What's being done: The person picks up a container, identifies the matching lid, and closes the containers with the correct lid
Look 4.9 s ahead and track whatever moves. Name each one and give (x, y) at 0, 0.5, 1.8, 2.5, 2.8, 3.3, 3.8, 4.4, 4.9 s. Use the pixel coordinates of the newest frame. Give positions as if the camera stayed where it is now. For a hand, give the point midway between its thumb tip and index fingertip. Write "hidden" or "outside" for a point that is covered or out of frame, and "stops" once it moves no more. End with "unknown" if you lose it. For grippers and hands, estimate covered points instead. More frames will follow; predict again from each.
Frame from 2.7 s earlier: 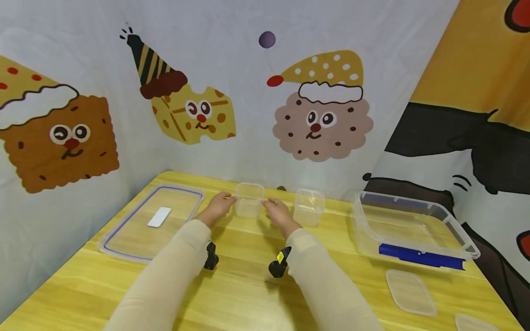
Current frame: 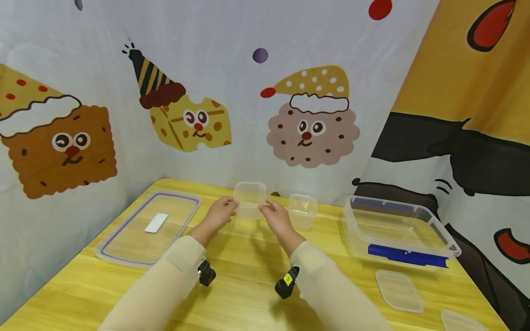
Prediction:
small clear square plastic container: (249, 200) (259, 201) (285, 225) (293, 236) (293, 239) (294, 243) stops
left hand: (237, 201) (247, 203) (273, 228) (280, 238) (282, 240) (282, 244) stops
right hand: (264, 202) (275, 205) (303, 232) (310, 243) (312, 245) (312, 250) stops

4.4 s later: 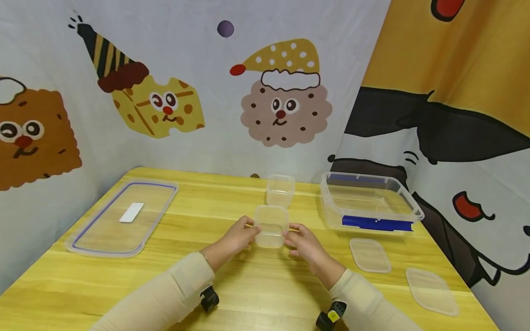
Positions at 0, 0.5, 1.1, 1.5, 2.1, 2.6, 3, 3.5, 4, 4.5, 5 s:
right hand: (287, 230) (289, 230) (289, 229) (289, 229) (298, 225) (320, 221) (338, 221) (360, 224) (368, 230) (375, 236) (376, 244)

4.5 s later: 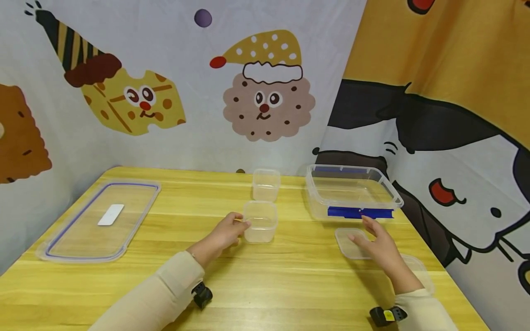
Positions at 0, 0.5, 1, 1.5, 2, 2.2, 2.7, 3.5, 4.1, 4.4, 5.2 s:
right hand: (358, 226) (360, 234) (359, 237) (358, 240) (357, 241) (357, 241) (357, 240) (361, 237) stops

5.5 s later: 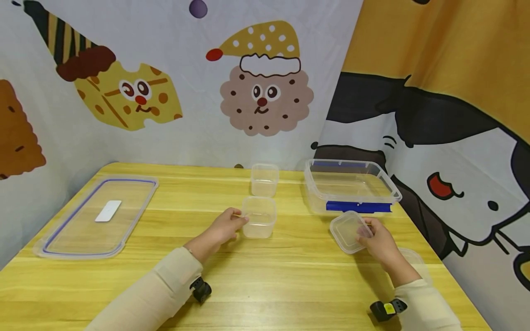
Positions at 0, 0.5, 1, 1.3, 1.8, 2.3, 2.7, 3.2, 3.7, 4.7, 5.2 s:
small clear square plastic lid: (350, 232) (345, 231) (331, 227) (325, 223) (316, 217) (310, 209) (304, 205) (297, 196) (285, 190) (267, 195) (265, 197)
left hand: (246, 217) (246, 216) (245, 216) (245, 217) (242, 212) (236, 202) (234, 196) (243, 191) (253, 186) (261, 188) (259, 190)
right hand: (361, 231) (354, 231) (341, 226) (334, 222) (324, 215) (317, 209) (312, 205) (306, 199) (301, 194) (276, 203) (274, 204)

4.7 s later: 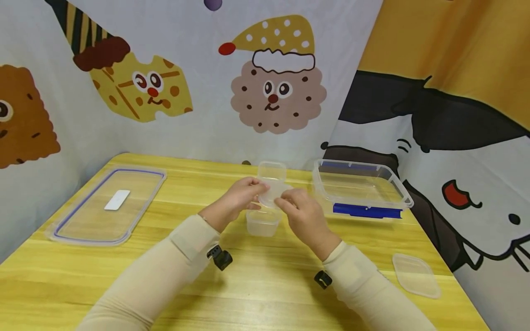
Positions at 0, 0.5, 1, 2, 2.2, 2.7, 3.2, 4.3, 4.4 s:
small clear square plastic lid: (274, 193) (272, 195) (271, 195) (266, 195) (263, 194) (260, 194) (260, 194) (266, 197) (265, 197)
left hand: (268, 186) (266, 188) (264, 188) (256, 185) (254, 185) (250, 185) (250, 187) (258, 188) (258, 188)
right hand: (283, 202) (280, 203) (278, 201) (280, 201) (279, 202) (280, 201) (282, 193) (278, 190) (277, 190)

